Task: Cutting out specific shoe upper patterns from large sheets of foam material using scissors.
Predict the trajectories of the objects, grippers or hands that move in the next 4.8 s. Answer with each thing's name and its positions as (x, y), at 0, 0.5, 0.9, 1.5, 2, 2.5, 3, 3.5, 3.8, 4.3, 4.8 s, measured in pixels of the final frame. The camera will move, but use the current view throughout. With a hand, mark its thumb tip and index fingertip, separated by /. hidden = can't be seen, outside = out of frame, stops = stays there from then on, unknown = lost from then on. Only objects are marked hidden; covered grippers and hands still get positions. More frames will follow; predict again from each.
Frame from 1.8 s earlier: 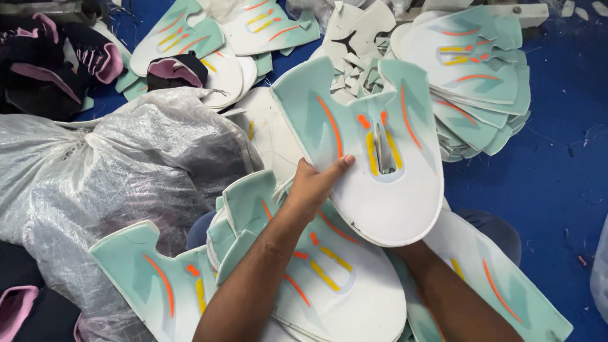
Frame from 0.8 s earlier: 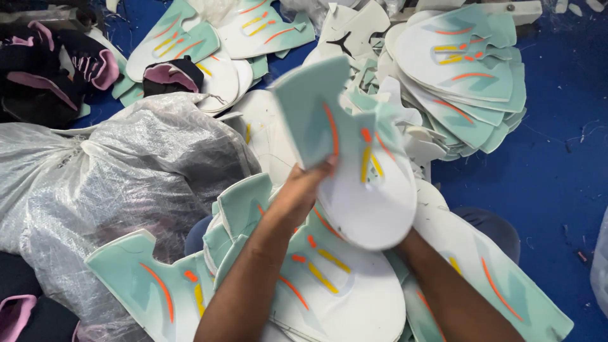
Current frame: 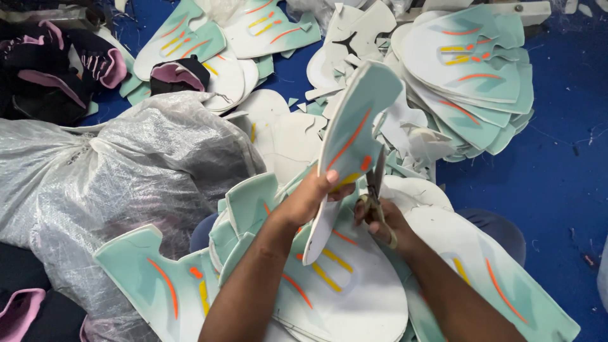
metal scissors with brass handles: (374, 195) (378, 193) (390, 173) (522, 121) (393, 153) (412, 154) (396, 154) (394, 160) (391, 160) stops
mint and white foam shoe upper: (350, 157) (356, 157) (319, 152) (476, 60) (485, 51) stops
left hand: (329, 171)/(355, 170) (343, 179)/(351, 189) (280, 149)/(342, 149) (365, 222)/(364, 191) (364, 221)/(362, 191) (364, 220)/(363, 189) (343, 193)/(320, 158) (324, 209)/(298, 191) (327, 207)/(300, 180) (322, 121)/(309, 111) (295, 168)/(265, 156)
right hand: (373, 230)/(361, 220) (365, 221)/(366, 214) (375, 191)/(369, 193) (496, 112)/(486, 116) (387, 168)/(394, 164) (416, 175)/(421, 168) (393, 175)/(410, 172) (391, 180)/(408, 175) stops

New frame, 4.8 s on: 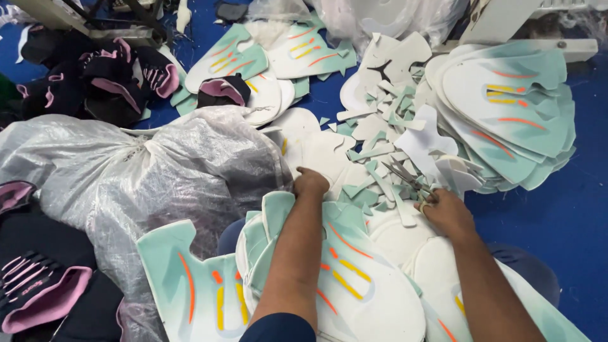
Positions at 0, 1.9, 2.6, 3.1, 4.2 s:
metal scissors with brass handles: (414, 183) hidden (413, 169) (410, 175) (395, 204)
mint and white foam shoe upper: (348, 276) (387, 136) (381, 132) (386, 137) (386, 149)
left hand: (320, 183)/(293, 168) (356, 171)/(359, 160) (359, 159)/(361, 149) (360, 163)/(357, 153) (347, 159)/(341, 134)
right hand: (414, 205)/(430, 202) (424, 217)/(420, 211) (395, 231)/(389, 220) (391, 234)/(388, 227) (389, 239)/(391, 237)

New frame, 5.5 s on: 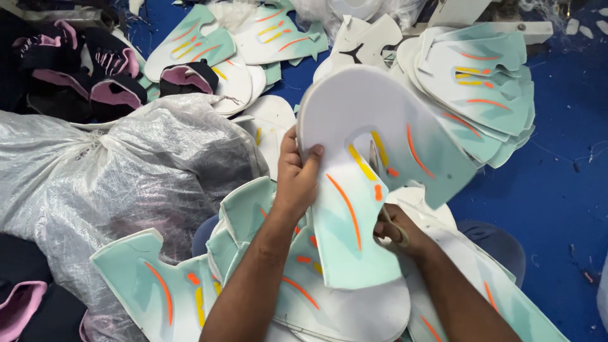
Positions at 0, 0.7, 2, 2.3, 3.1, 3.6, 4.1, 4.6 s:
metal scissors with brass handles: (384, 209) (384, 177) (397, 152) (399, 142) (400, 156) (382, 181) (376, 186) (397, 151)
mint and white foam shoe upper: (369, 161) (384, 174) (407, 171) (419, 145) (422, 162) (399, 193) (393, 195) (417, 163)
left hand: (322, 147)/(312, 125) (340, 156)/(334, 131) (350, 155)/(348, 146) (357, 167)/(355, 158) (351, 157)/(347, 144) (346, 158)/(338, 144) (345, 156)/(335, 146) (351, 155)/(345, 147)
right hand: (373, 227)/(363, 220) (378, 227)/(369, 217) (379, 213)/(372, 204) (386, 206)/(382, 212) (384, 217)/(379, 210) (385, 231)/(380, 228) (385, 220)/(380, 222) (384, 216)/(379, 222)

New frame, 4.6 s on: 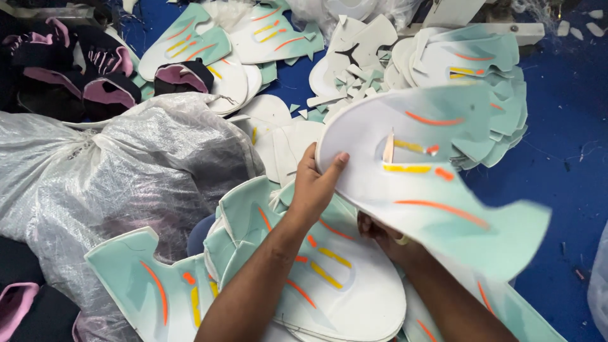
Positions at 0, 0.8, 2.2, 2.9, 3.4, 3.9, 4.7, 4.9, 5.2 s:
metal scissors with brass handles: (390, 152) (373, 175) (389, 163) (390, 172) (385, 184) (378, 199) (383, 183) (402, 172) (412, 163)
mint and white foam shoe upper: (410, 163) (397, 176) (386, 160) (389, 175) (314, 132) (358, 153) (331, 149) (324, 148) (344, 152)
left hand: (345, 156)/(339, 148) (341, 162)/(339, 147) (359, 165)/(354, 159) (369, 181)/(365, 173) (291, 153)/(323, 127) (352, 180)/(359, 165) (317, 160)/(348, 167) (281, 144)/(344, 131) (292, 148)/(346, 132)
right hand: (378, 216)/(373, 222) (373, 225)/(371, 222) (379, 246)/(377, 251) (365, 204)/(362, 212) (371, 198)/(366, 206) (368, 226)/(366, 220) (366, 203)/(368, 210) (382, 189)/(376, 190) (399, 185)/(387, 179)

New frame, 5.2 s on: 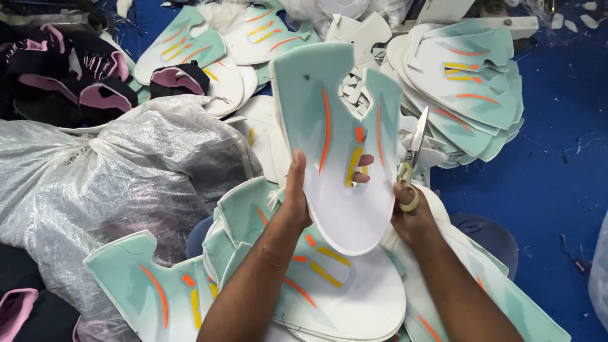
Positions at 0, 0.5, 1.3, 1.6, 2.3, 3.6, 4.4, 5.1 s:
metal scissors with brass handles: (411, 161) (447, 141) (411, 177) (409, 179) (401, 180) hidden (454, 185) (441, 193)
mint and white foam shoe upper: (344, 152) (447, 55) (481, 57) stops
mint and white foam shoe upper: (329, 268) (329, 268) (329, 268) (329, 268) (329, 268) (391, 136) (419, 147) (390, 171)
left hand: (289, 149)/(344, 132) (309, 140)/(319, 134) (349, 173)/(328, 151) (348, 210)/(327, 192) (309, 180)/(297, 171) (324, 168)/(337, 160) (297, 152)/(274, 137) (276, 133)/(277, 123)
right hand: (399, 184)/(387, 178) (436, 141)/(428, 148) (397, 190)/(420, 190) (397, 196)/(415, 186) (401, 202)/(421, 194) (407, 181)/(403, 166) (434, 178)/(413, 155) (418, 197)/(399, 161)

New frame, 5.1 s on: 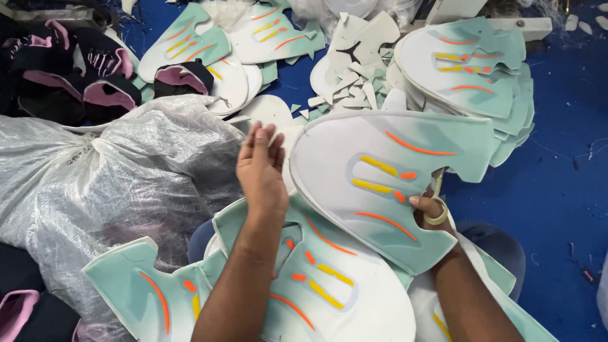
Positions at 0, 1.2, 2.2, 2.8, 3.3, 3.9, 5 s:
metal scissors with brass handles: (437, 198) (446, 188) (394, 231) (384, 151) (391, 158) (373, 196) (387, 183)
mint and white foam shoe upper: (382, 177) (399, 161) (339, 105) (358, 113) (369, 121) (368, 137) (388, 160)
left hand: (267, 134)/(268, 123) (241, 132)/(244, 123) (318, 143)/(319, 132) (338, 150)/(337, 141) (347, 154)/(348, 148) (322, 146)/(310, 115) (347, 164)/(340, 135)
right hand: (413, 202)/(394, 163) (419, 191)/(401, 159) (375, 222)/(373, 202) (387, 208)/(377, 198) (381, 211)/(376, 199) (367, 232)/(368, 228) (370, 215)/(372, 219)

